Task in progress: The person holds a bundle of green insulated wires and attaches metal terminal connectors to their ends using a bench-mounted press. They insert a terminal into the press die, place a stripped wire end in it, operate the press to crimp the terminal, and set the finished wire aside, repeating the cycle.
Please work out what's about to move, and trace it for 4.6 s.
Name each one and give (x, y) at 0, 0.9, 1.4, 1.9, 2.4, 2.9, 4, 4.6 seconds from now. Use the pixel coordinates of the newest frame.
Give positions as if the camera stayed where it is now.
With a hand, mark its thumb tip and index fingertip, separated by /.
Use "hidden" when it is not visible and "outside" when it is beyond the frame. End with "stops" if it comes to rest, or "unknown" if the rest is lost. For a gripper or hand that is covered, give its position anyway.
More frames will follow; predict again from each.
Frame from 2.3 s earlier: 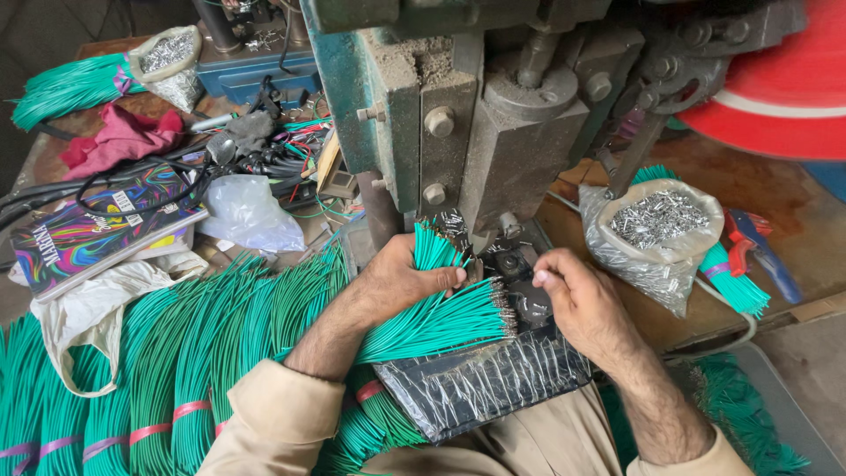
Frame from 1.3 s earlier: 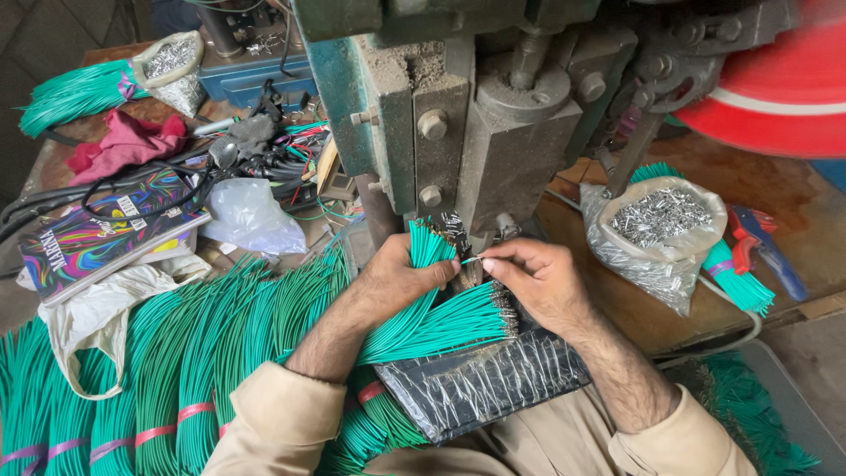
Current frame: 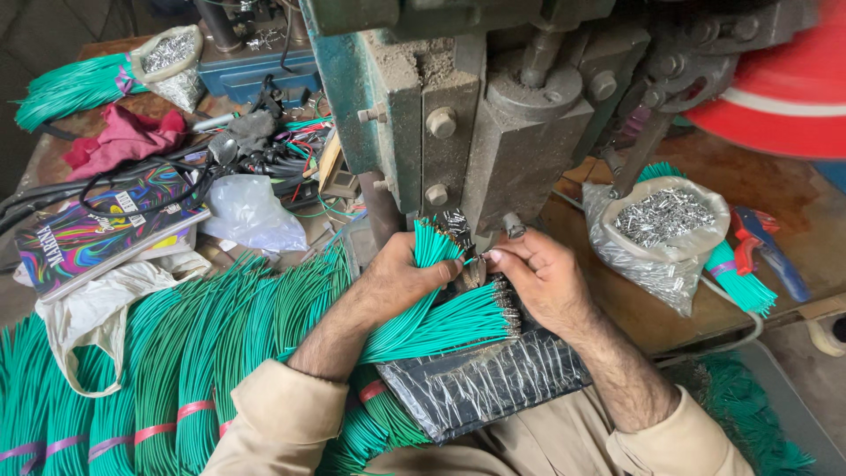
small metal terminal: (484, 255) (497, 278) hidden hidden hidden hidden hidden hidden
small metal terminal: hidden hidden (525, 271) (482, 255) (480, 255) (480, 256) hidden hidden
right hand: (500, 258)/(495, 248) (516, 280)/(506, 271) (534, 275)/(526, 268) (495, 257)/(491, 253) (490, 259)/(486, 256) (492, 260)/(488, 258) (499, 260)/(491, 254) (488, 265)/(483, 256)

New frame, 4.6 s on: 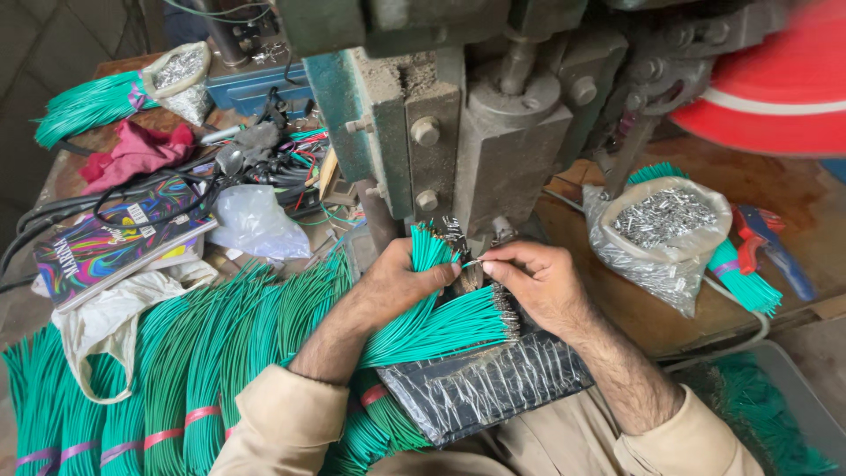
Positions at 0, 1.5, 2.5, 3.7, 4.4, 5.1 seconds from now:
right hand: (490, 269)/(485, 260) (625, 271)/(617, 261) (665, 253)/(668, 249) (669, 241)/(668, 232) (561, 324)/(552, 312) (563, 302)/(565, 296)

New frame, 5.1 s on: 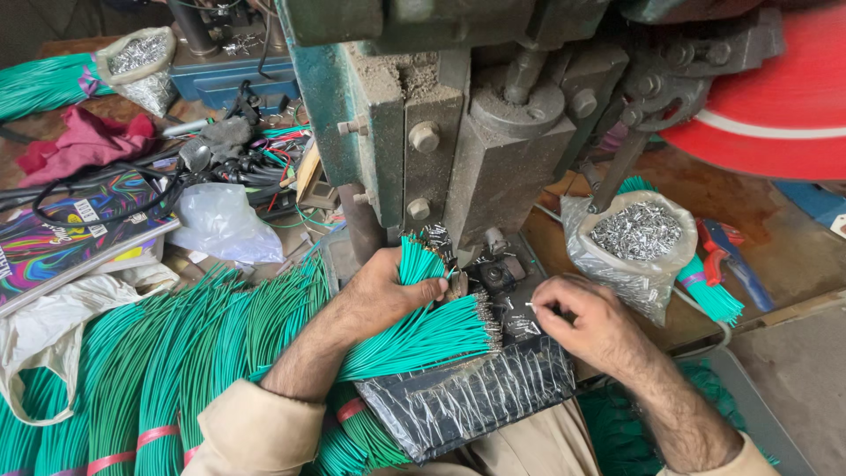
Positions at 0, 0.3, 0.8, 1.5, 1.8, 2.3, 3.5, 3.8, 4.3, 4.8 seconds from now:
small metal terminal: hidden hidden (495, 266) (456, 270) (456, 270) hidden hidden hidden hidden hidden
small metal terminal: hidden hidden hidden hidden hidden hidden hidden hidden (524, 281) (460, 272)
right hand: (539, 310)/(542, 304) (517, 325)/(511, 315) (509, 270)/(502, 262) (467, 274)/(463, 269) (467, 274)/(463, 270) (513, 300)/(511, 294) (470, 275)/(466, 269) (533, 298)/(525, 292) (529, 290)/(523, 274) (473, 274)/(470, 269)

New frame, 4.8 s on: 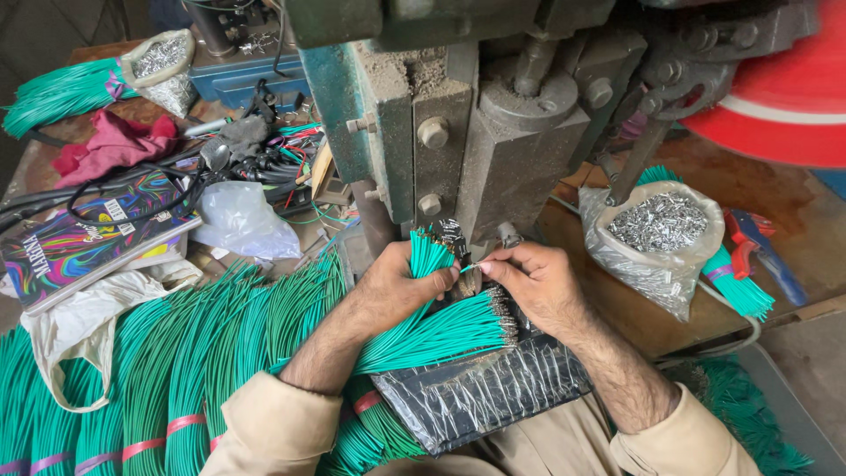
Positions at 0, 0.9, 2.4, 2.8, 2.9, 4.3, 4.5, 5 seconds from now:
small metal terminal: hidden hidden hidden hidden hidden (529, 315) (529, 278) (476, 263)
left hand: (457, 277)/(456, 275) (457, 281)/(456, 283) (463, 293)/(457, 281) (458, 285)/(460, 285) (458, 286)/(460, 284) (458, 282)/(457, 279) (459, 282)/(454, 280) (452, 277)/(452, 278)
right hand: (488, 268)/(485, 263) (537, 304)/(534, 294) (517, 292)/(506, 281) (541, 297)/(538, 289) (543, 275)/(537, 271) (536, 316)/(532, 307) (534, 279)/(529, 277) (490, 264)/(487, 261)

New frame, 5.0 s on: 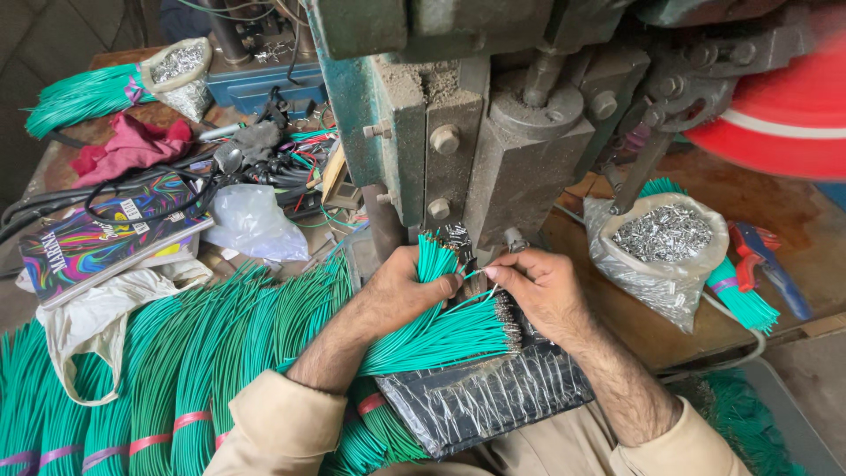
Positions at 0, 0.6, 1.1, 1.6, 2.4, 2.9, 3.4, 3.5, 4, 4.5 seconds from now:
small metal terminal: (481, 270) (495, 285) hidden hidden hidden hidden hidden hidden hidden hidden
small metal terminal: hidden hidden (528, 281) (481, 272) hidden hidden hidden hidden hidden hidden
small metal terminal: hidden hidden hidden hidden (538, 317) (486, 269) (480, 272) (479, 272) (475, 270) hidden
right hand: (494, 272)/(492, 269) (514, 292)/(504, 284) (536, 289)/(529, 276) (494, 275)/(490, 271) (544, 319)/(542, 311) (510, 271)/(504, 253) (490, 275)/(485, 270) (490, 277)/(484, 271) (489, 279)/(482, 271) (553, 321)/(552, 312)

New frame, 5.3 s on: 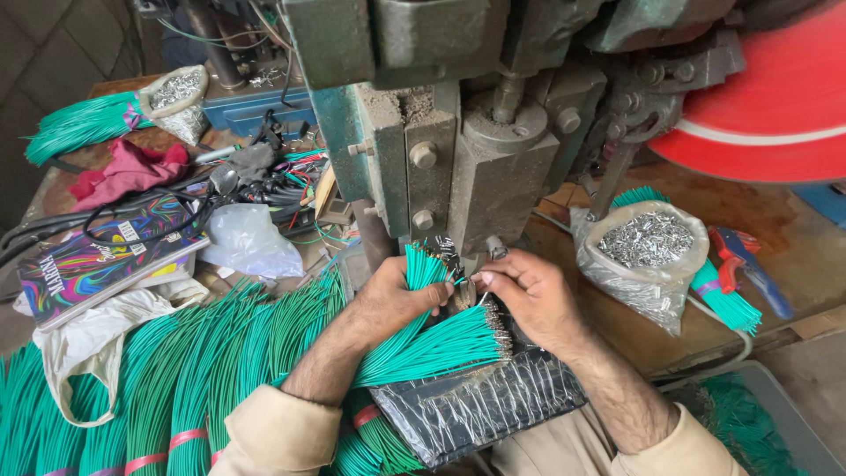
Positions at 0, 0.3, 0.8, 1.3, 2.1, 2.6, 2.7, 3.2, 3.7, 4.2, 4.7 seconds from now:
small metal terminal: hidden hidden hidden (540, 340) (473, 280) hidden hidden hidden hidden hidden hidden
small metal terminal: hidden hidden hidden hidden hidden hidden (530, 335) (478, 280) (475, 285) hidden hidden
right hand: (493, 276)/(485, 273) (483, 283)/(479, 279) (484, 289)/(477, 281) (548, 344)/(555, 340) (484, 284)/(479, 281) (515, 310)/(506, 300) (539, 343)/(533, 331) (494, 280)/(486, 273) (484, 285)/(479, 280) (585, 250)/(581, 238) (649, 225)/(646, 217)

